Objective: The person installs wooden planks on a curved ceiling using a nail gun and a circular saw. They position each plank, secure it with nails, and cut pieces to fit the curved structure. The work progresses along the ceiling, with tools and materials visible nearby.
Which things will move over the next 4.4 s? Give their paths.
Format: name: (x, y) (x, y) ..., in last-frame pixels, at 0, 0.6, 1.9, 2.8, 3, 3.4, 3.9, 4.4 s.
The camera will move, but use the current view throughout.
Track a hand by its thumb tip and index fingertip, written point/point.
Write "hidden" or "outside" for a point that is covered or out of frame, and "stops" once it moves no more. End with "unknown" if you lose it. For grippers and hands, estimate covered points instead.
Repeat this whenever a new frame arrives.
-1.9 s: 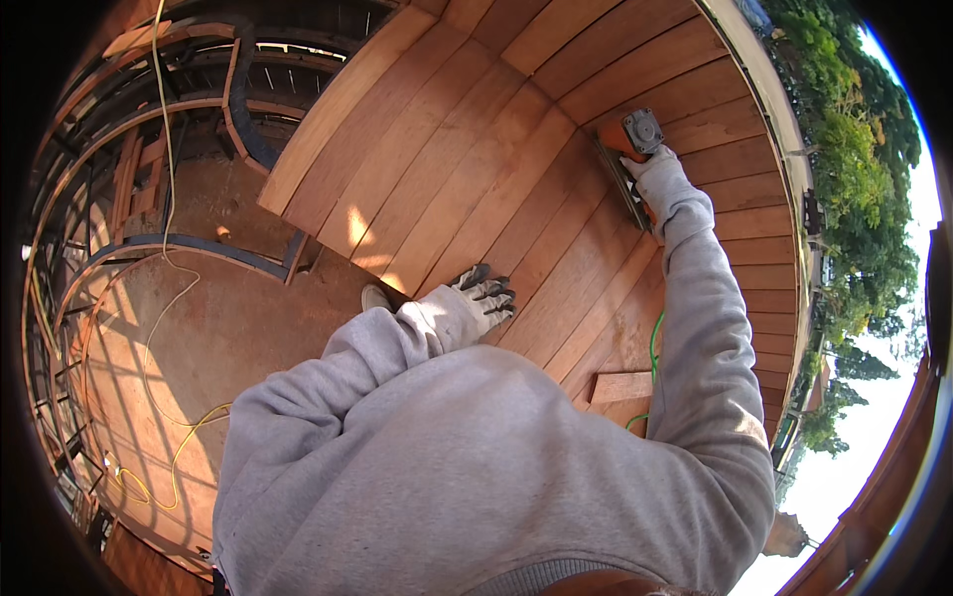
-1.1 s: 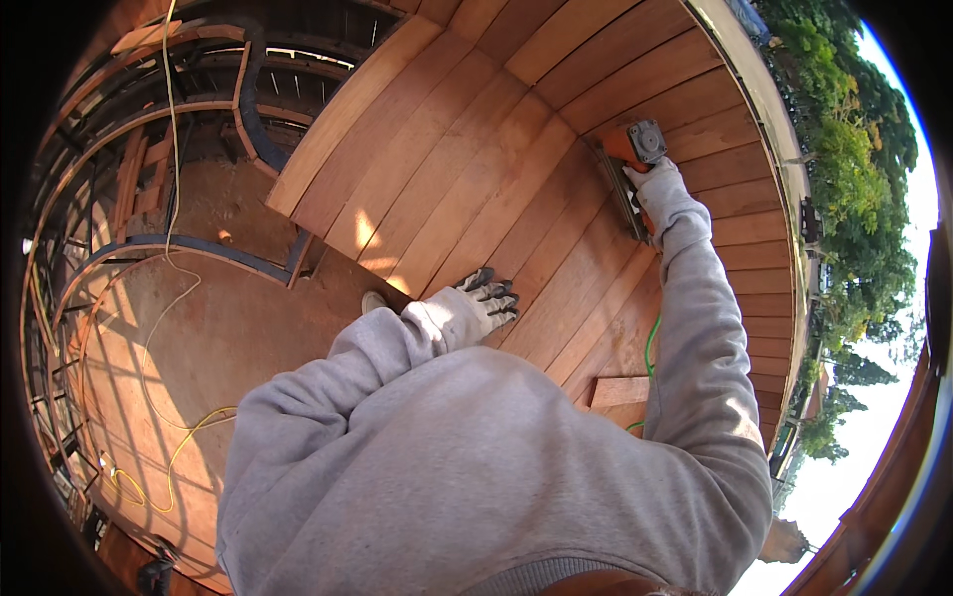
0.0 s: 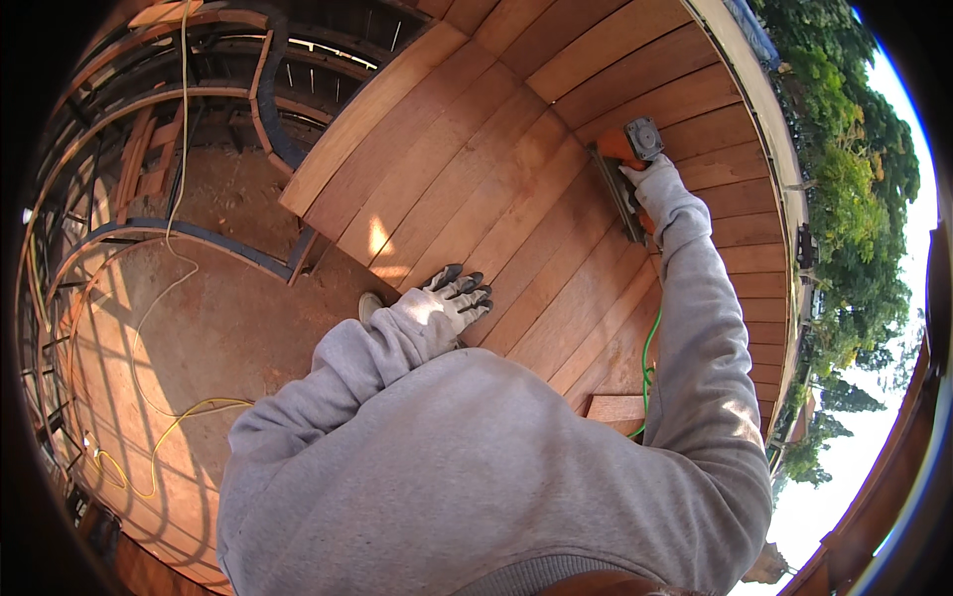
orange pneumatic nail gun: (627, 158) (616, 151) (618, 173) (608, 141) (599, 134) (605, 138) (607, 136) (599, 129)
left hand: (470, 347)/(482, 303) (463, 345)/(487, 305) (401, 304)/(409, 290) (402, 322)/(416, 312) (401, 324)/(414, 315) (410, 327)/(422, 320) (409, 315)/(418, 304) (398, 318)/(398, 315)
right hand: (621, 170)/(636, 157) (611, 158)/(625, 144) (614, 188)/(629, 178) (599, 155)/(618, 147) (590, 146)/(610, 139) (596, 152)/(613, 139) (596, 149)/(614, 143) (591, 141)/(609, 130)

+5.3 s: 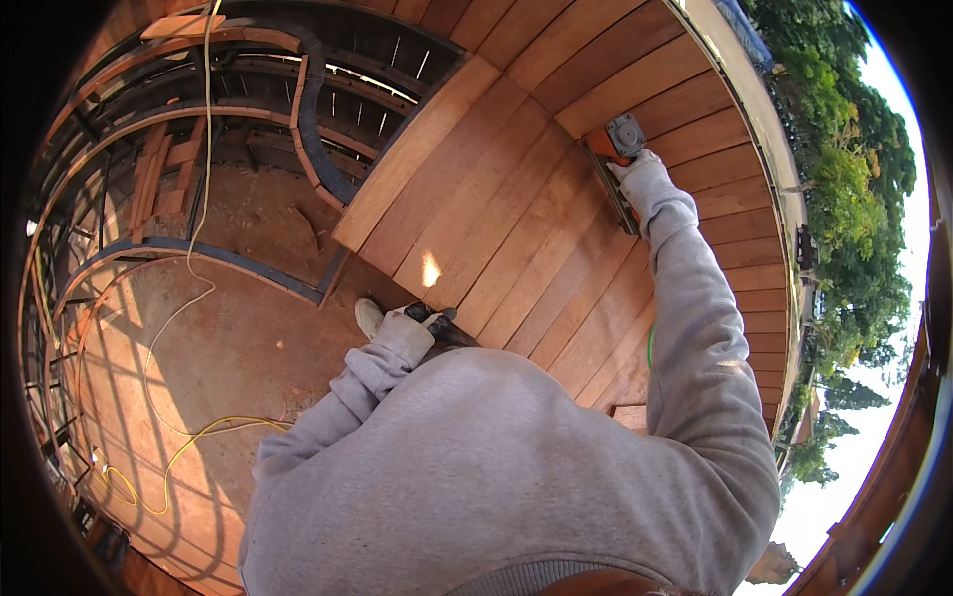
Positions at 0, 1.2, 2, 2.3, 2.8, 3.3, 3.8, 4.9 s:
orange pneumatic nail gun: (616, 152) (596, 136) (596, 134) (588, 117) (579, 121) (586, 123) (577, 110) (563, 91)
left hand: (435, 325)/(442, 317) (438, 321)/(430, 325) (442, 334)/(428, 338) (420, 298)/(416, 298) (419, 307)/(396, 299) (419, 312)/(409, 312) (420, 302)/(417, 309) (401, 271)/(399, 278)
right hand: (607, 166)/(623, 160) (588, 148)/(605, 138) (589, 144)/(604, 128) (577, 127)/(599, 122) (570, 131)/(593, 121) (577, 133)/(593, 120) (569, 120)/(587, 107) (550, 103)/(572, 92)

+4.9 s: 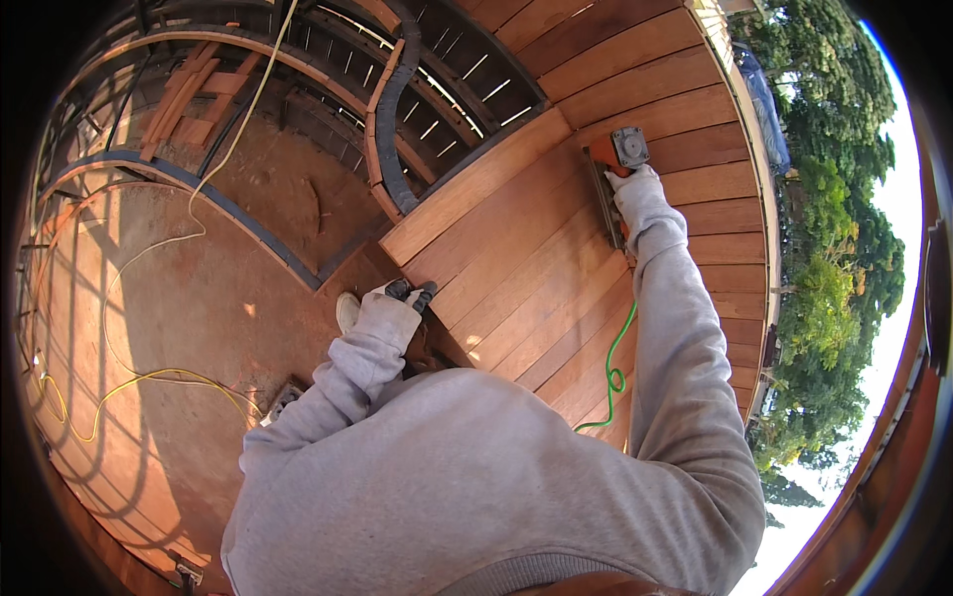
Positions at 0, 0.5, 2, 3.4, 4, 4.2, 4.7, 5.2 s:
orange pneumatic nail gun: (616, 165) (609, 155) (590, 115) (577, 535) (539, 540) (533, 548) (480, 561) (446, 560)
left hand: (421, 289)/(414, 294) (428, 295)/(414, 300) (401, 260)/(391, 270) (427, 227)/(435, 184) (510, 403)/(545, 371) (469, 444)/(507, 414) (547, 448)/(583, 431) (510, 498)/(534, 504)
right hand: (603, 173)/(624, 168) (600, 164)/(616, 159) (577, 124)/(599, 120) (570, 532)/(582, 529) (527, 538)/(536, 536) (524, 545)/(530, 544) (469, 556)/(471, 556) (434, 550)/(443, 551)

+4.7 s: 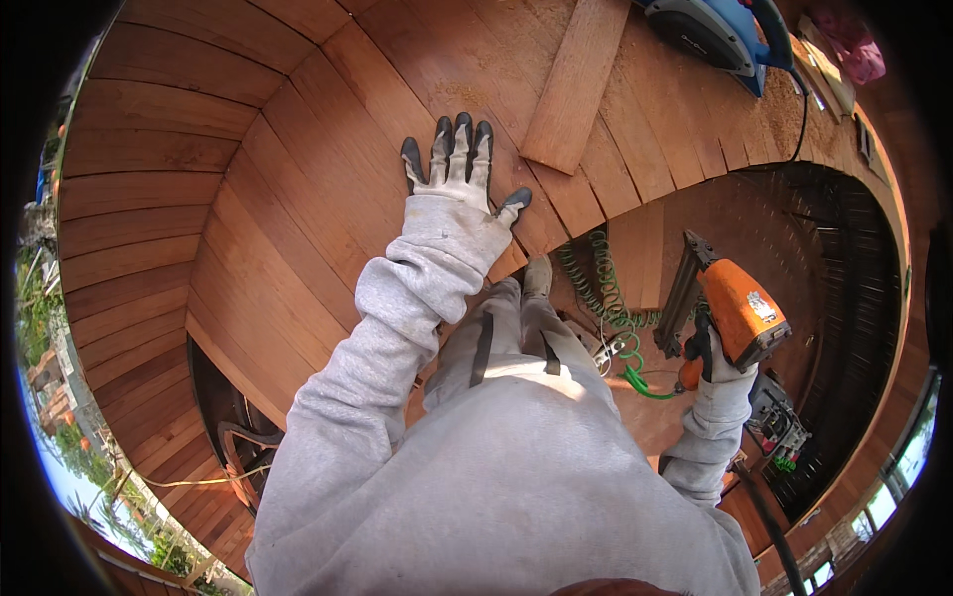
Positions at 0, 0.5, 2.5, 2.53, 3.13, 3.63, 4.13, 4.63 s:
orange pneumatic nail gun: (727, 308) (707, 342) (707, 265) (702, 255) (606, 202) (610, 182) (610, 179) (671, 183)
left hand: (517, 190)/(479, 123) (577, 307)/(603, 265) (543, 268)/(545, 244) (544, 271)/(545, 245) (550, 272)/(550, 245) (549, 272)/(545, 251) (549, 265)/(540, 239) (513, 270)/(517, 244)
right hand: (706, 327)/(712, 314) (681, 356)/(693, 340) (709, 315)/(700, 280) (705, 307)/(695, 273) (625, 239)/(603, 204) (636, 219)/(608, 184) (641, 207)/(612, 180) (678, 214)/(665, 187)

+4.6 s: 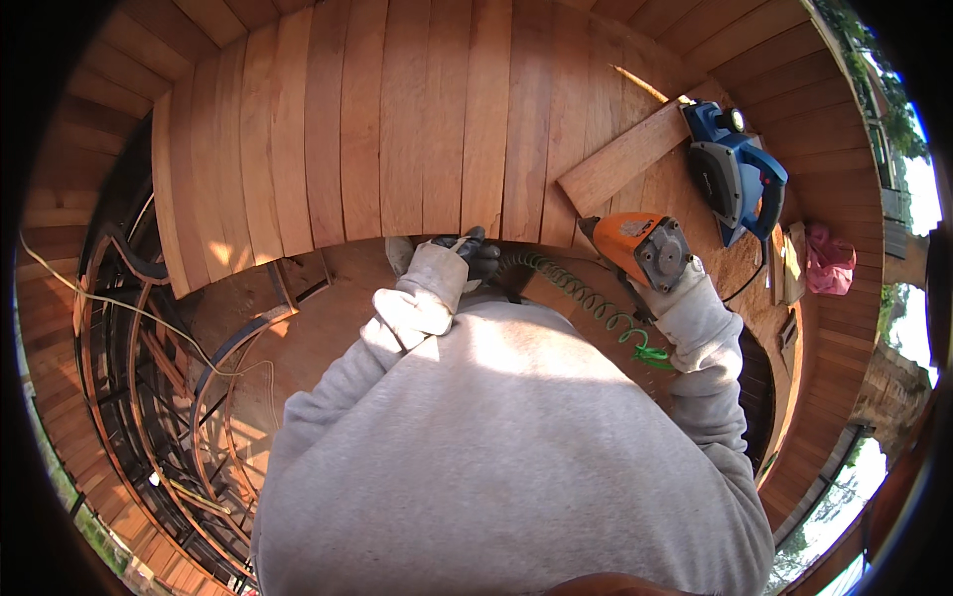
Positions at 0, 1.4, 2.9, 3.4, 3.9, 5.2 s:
orange pneumatic nail gun: (636, 252) (629, 245) (628, 261) (604, 281) (598, 289) (395, 278)
left hand: (465, 248)/(478, 233) (446, 231)/(464, 235) (447, 261)/(463, 256) (467, 103)/(470, 71) (489, 109)/(497, 63) unknown
right hand: (629, 274)/(629, 253) (625, 271)/(627, 247) (616, 286)/(626, 265) (584, 298)/(594, 288) (570, 296)/(579, 294) (382, 294)/(411, 274)

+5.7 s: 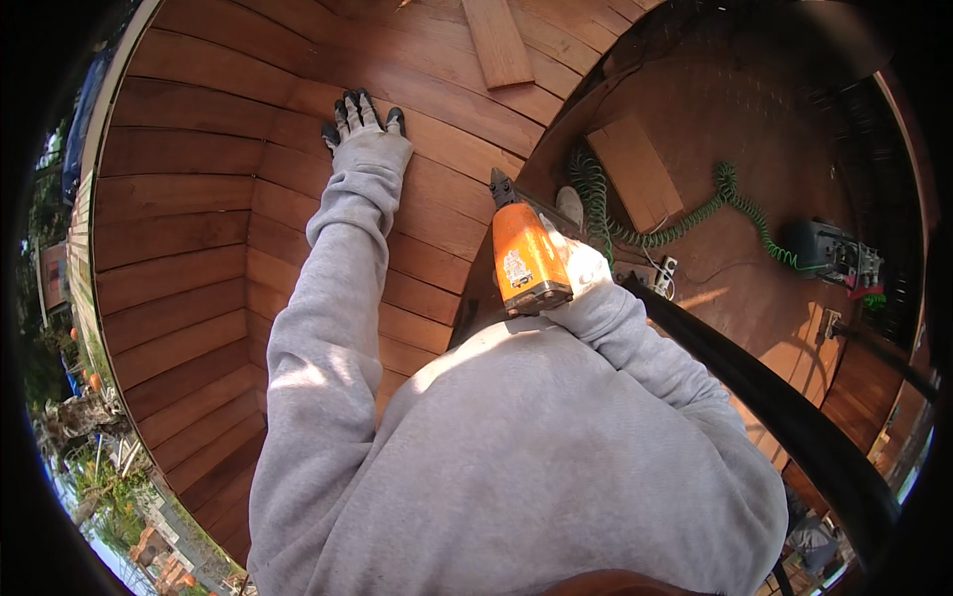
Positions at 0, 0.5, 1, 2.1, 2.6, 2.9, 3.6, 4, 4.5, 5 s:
orange pneumatic nail gun: (526, 250) (592, 163) (554, 172) (550, 181) (561, 162) (589, 99) (484, 107) (458, 117) (449, 128) (456, 116)
left hand: (394, 113)/(359, 91) (402, 107)/(363, 90) (373, 92)/(332, 82) (361, 76)/(323, 75) unknown
right hand: (520, 284)/(524, 250) (601, 203)/(588, 177) (569, 180)/(543, 168) (561, 202)/(538, 182) (578, 191)/(540, 157) (617, 132)/(584, 102) (517, 103)/(480, 106) (496, 116)/(456, 115) (489, 122)/(449, 132) (491, 112)/(454, 119)

